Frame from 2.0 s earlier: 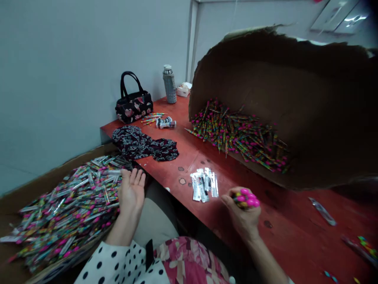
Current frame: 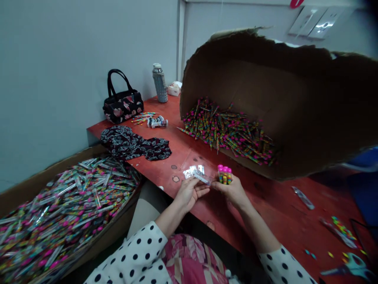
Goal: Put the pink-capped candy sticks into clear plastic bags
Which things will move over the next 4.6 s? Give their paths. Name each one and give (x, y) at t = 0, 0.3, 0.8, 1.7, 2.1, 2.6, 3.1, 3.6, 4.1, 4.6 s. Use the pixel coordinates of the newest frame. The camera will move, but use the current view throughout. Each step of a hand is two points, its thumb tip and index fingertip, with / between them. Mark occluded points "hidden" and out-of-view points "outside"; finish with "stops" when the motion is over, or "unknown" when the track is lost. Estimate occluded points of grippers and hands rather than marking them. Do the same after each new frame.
bunch of pink-capped candy sticks: (224, 175) (219, 191) (226, 180) (222, 192) (220, 189) (216, 188) (204, 190) (227, 184) (219, 174) (215, 175)
clear plastic bag: (201, 178) (203, 190) (201, 180) (197, 174) (201, 176) (200, 179) (182, 177) hidden hidden hidden
left hand: (201, 179)/(203, 178) (207, 186)/(213, 193) (203, 182)/(203, 185) (201, 174)/(200, 175) (207, 181)/(206, 184) (203, 182)/(201, 185) (181, 177)/(181, 178) (203, 185)/(201, 177) (208, 184)/(211, 178) (200, 178)/(199, 181)
right hand: (212, 183)/(216, 179) (215, 188)/(212, 186) (216, 184)/(215, 177) (211, 195)/(213, 193) (208, 191)/(211, 187) (203, 189)/(207, 186) (194, 192)/(196, 187) (218, 183)/(221, 179) (210, 175)/(213, 176) (206, 178)/(208, 177)

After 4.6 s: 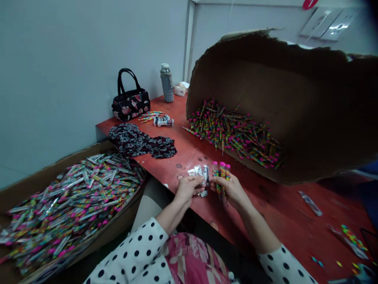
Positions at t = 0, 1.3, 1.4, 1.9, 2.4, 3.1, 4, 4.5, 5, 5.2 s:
bunch of pink-capped candy sticks: (221, 174) (223, 189) (223, 187) (235, 186) (235, 179) (227, 171) (224, 195) (228, 187) (226, 188) (221, 185)
clear plastic bag: hidden hidden hidden hidden hidden (212, 172) (203, 173) (208, 175) (205, 174) (201, 171)
left hand: (205, 177)/(205, 180) (210, 180)/(208, 184) (212, 182)/(209, 187) (145, 171)/(159, 166) (208, 180)/(209, 179) (212, 182)/(215, 178) (208, 171)/(206, 174) (216, 180)/(214, 185) (214, 182)/(212, 186) (208, 179)/(207, 184)
right hand: (212, 177)/(214, 176) (211, 194)/(214, 192) (210, 192)/(213, 189) (222, 184)/(225, 185) (223, 180)/(227, 182) (215, 173)/(219, 174) (212, 197)/(213, 191) (215, 191)/(218, 187) (213, 191)/(216, 189) (210, 189)/(212, 188)

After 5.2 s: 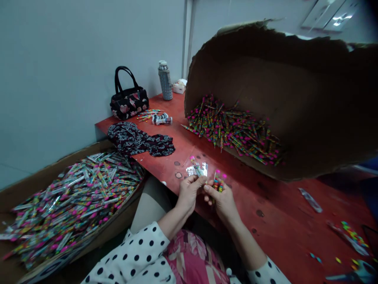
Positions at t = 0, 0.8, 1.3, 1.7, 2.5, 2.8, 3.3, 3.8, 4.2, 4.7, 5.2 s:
bunch of pink-capped candy sticks: (218, 182) (228, 172) (222, 169) (220, 166) (216, 168) (221, 176) (217, 190) (220, 190) stops
clear plastic bag: hidden hidden (207, 167) (201, 168) (197, 163) (194, 168) (197, 168) (197, 169) (199, 172) stops
left hand: (205, 177)/(204, 181) (206, 176)/(207, 176) (209, 177)/(211, 174) (204, 175)/(206, 172) (202, 169)/(202, 173) (199, 166)/(198, 170) (203, 167)/(202, 171) (206, 171)/(205, 176) (206, 172)/(209, 178) (208, 179)/(210, 185) (207, 181)/(205, 186)
right hand: (206, 186)/(209, 185) (219, 173)/(220, 176) (211, 171)/(215, 171) (211, 166)/(214, 171) (206, 172)/(213, 173) (212, 176)/(210, 178) (208, 189)/(205, 185) (210, 187)/(209, 186) (211, 186)/(210, 187) (209, 185)/(208, 185) (206, 187)/(209, 187)

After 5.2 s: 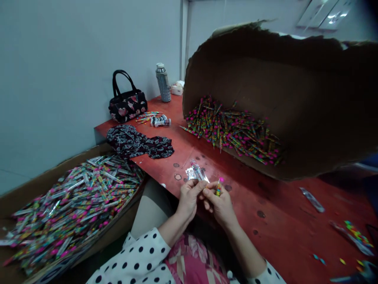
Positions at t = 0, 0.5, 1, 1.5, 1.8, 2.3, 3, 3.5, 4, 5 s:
bunch of pink-capped candy sticks: (219, 189) (223, 181) (218, 174) (218, 187) (211, 192) (212, 191) (210, 181) (204, 179) (135, 167) hidden
clear plastic bag: hidden hidden (204, 175) (199, 168) (197, 173) (199, 172) (208, 176) (203, 176) (133, 166) hidden
left hand: (206, 181)/(204, 187) (140, 172)/(154, 168) (202, 179)/(202, 175) (203, 173)/(203, 177) (202, 170)/(200, 173) (203, 170)/(202, 173) (211, 180)/(210, 184) (207, 181)/(205, 186) (132, 170)/(149, 166) (161, 176)/(166, 177)
right hand: (205, 188)/(208, 187) (213, 179)/(212, 184) (209, 176)/(211, 182) (217, 181)/(213, 182) (212, 198)/(208, 191) (214, 196)/(211, 188) (213, 192)/(214, 188) (206, 191)/(213, 190) (214, 171)/(213, 170) unknown

